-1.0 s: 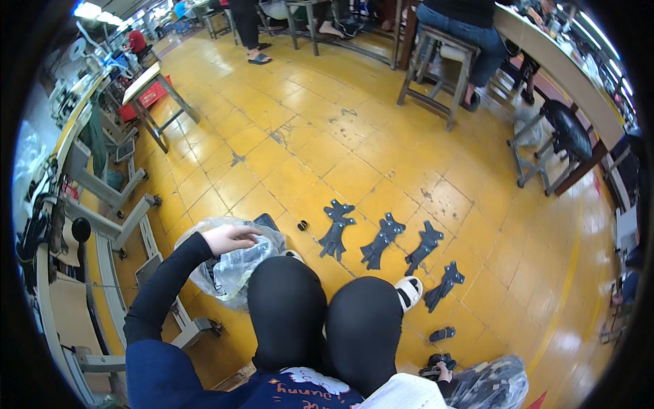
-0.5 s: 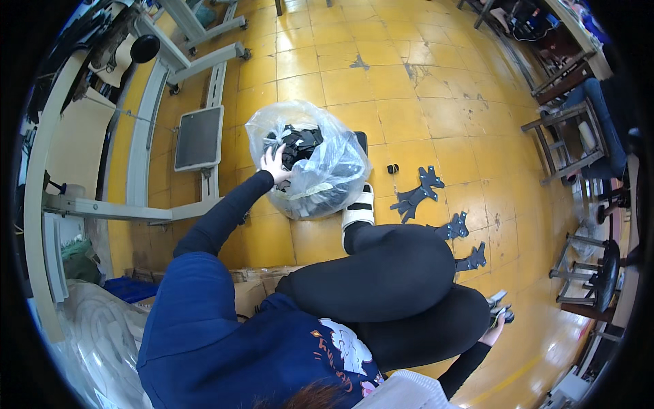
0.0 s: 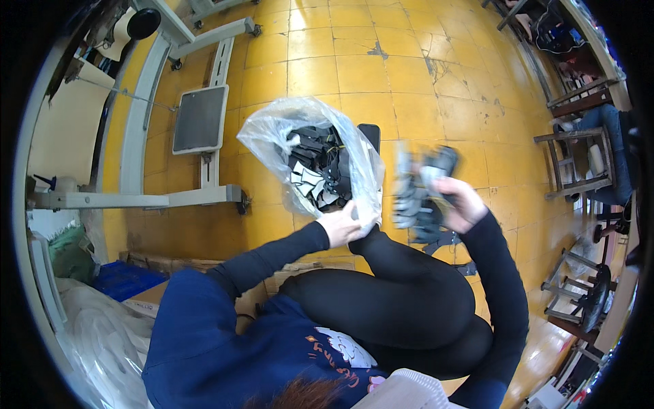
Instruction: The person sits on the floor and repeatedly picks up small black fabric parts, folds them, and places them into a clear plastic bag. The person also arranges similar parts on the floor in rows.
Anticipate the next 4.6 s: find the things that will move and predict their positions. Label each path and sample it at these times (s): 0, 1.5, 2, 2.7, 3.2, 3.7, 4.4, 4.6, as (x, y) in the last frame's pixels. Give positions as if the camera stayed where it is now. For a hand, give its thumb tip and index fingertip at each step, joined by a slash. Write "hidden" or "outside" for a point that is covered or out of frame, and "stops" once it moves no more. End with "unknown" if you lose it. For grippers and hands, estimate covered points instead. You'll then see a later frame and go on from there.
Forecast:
clear plastic bag of black parts: (317, 164) hidden hidden hidden hidden hidden (396, 198) (314, 157)
small bundle of black fabric parts: hidden (387, 343) (387, 343) (387, 343) (398, 349) (418, 334) (438, 340) (482, 311)
banded bundle of black fabric parts: (417, 336) (417, 336) (417, 336) (417, 336) (417, 336) (414, 329) (432, 339) (472, 312)
left hand: (359, 234)/(366, 221) (492, 276)/(499, 275) (476, 289)/(471, 278) (478, 293)/(472, 281) (483, 288)/(486, 280) (471, 281)/(470, 272) (427, 173)/(442, 160) (310, 131)/(311, 119)
right hand: (436, 184)/(413, 168) (352, 337)/(343, 346) (356, 348)/(344, 355) (369, 359)/(362, 369) (400, 340)/(399, 351) (419, 327)/(417, 335) (440, 336)/(441, 331) (482, 312)/(484, 306)

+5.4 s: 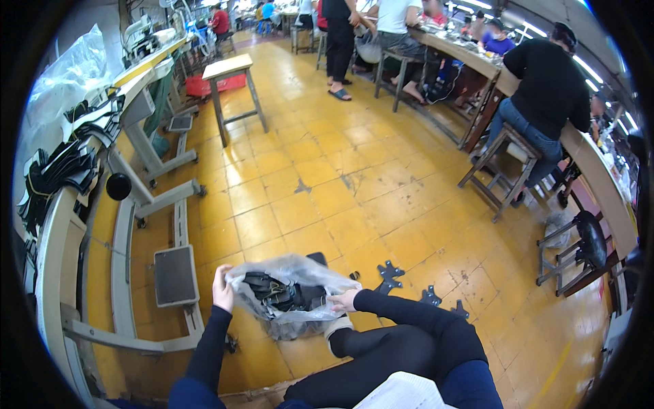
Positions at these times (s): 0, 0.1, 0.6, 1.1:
left hand: (235, 276)/(233, 267) (234, 275)/(229, 267) (241, 272)/(255, 285) (216, 256)/(217, 250)
right hand: (332, 312)/(329, 298) (334, 308)/(337, 296) (314, 306)/(312, 288) (299, 296)/(288, 271)

